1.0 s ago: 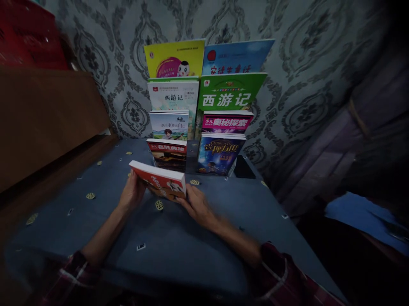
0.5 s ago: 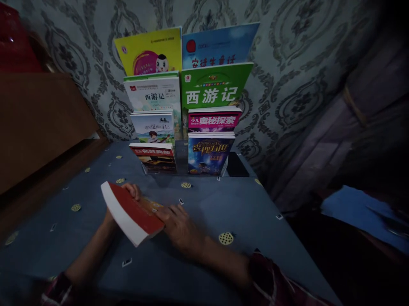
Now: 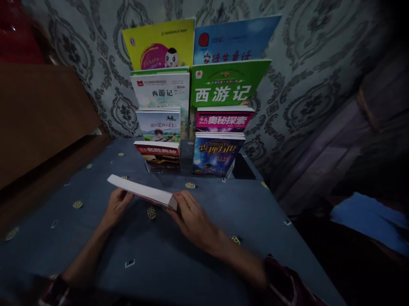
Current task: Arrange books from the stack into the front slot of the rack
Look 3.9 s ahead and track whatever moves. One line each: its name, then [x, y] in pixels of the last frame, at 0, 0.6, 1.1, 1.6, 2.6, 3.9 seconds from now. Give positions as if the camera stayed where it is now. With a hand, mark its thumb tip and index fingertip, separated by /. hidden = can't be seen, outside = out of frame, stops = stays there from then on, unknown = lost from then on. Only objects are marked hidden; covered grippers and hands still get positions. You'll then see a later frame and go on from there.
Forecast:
red-orange paperback book: [144, 193] [149, 151] [157, 145] [160, 147] [165, 151] [164, 152]
left hand: [134, 188]/[136, 190] [136, 155]/[136, 155] [145, 147]/[144, 143] [146, 148]/[146, 144] [149, 149]/[145, 144] [150, 145]/[147, 129]
right hand: [168, 208]/[165, 201] [170, 163]/[168, 158] [177, 154]/[174, 148] [177, 156]/[175, 151] [179, 158]/[178, 154] [175, 158]/[177, 143]

